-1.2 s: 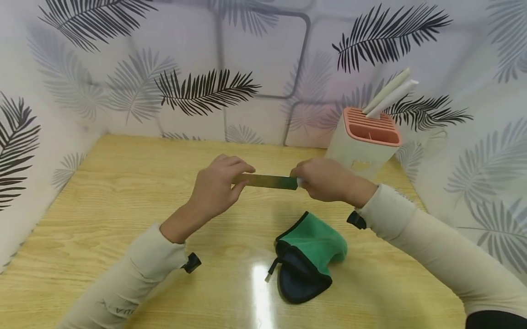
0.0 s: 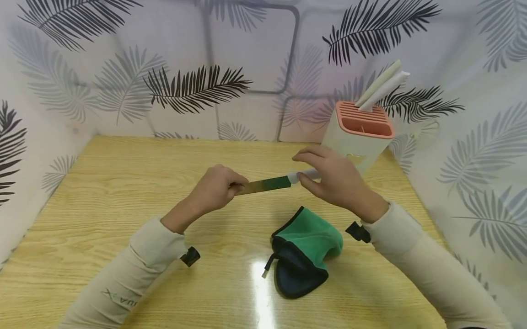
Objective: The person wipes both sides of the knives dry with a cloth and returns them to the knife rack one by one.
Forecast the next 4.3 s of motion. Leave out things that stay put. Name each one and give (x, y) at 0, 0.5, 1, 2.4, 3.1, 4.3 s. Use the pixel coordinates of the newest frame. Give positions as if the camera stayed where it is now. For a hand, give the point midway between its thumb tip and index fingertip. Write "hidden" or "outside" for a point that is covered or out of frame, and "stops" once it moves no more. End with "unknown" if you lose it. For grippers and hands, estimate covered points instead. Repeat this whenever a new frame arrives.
white-handled kitchen knife: (288, 181) (283, 153) (280, 140) (322, 101) (403, 39) hidden
left hand: (249, 185) (250, 176) (254, 173) (272, 179) (266, 184) unknown
right hand: (294, 167) (322, 145) (307, 136) (316, 83) (397, 28) unknown

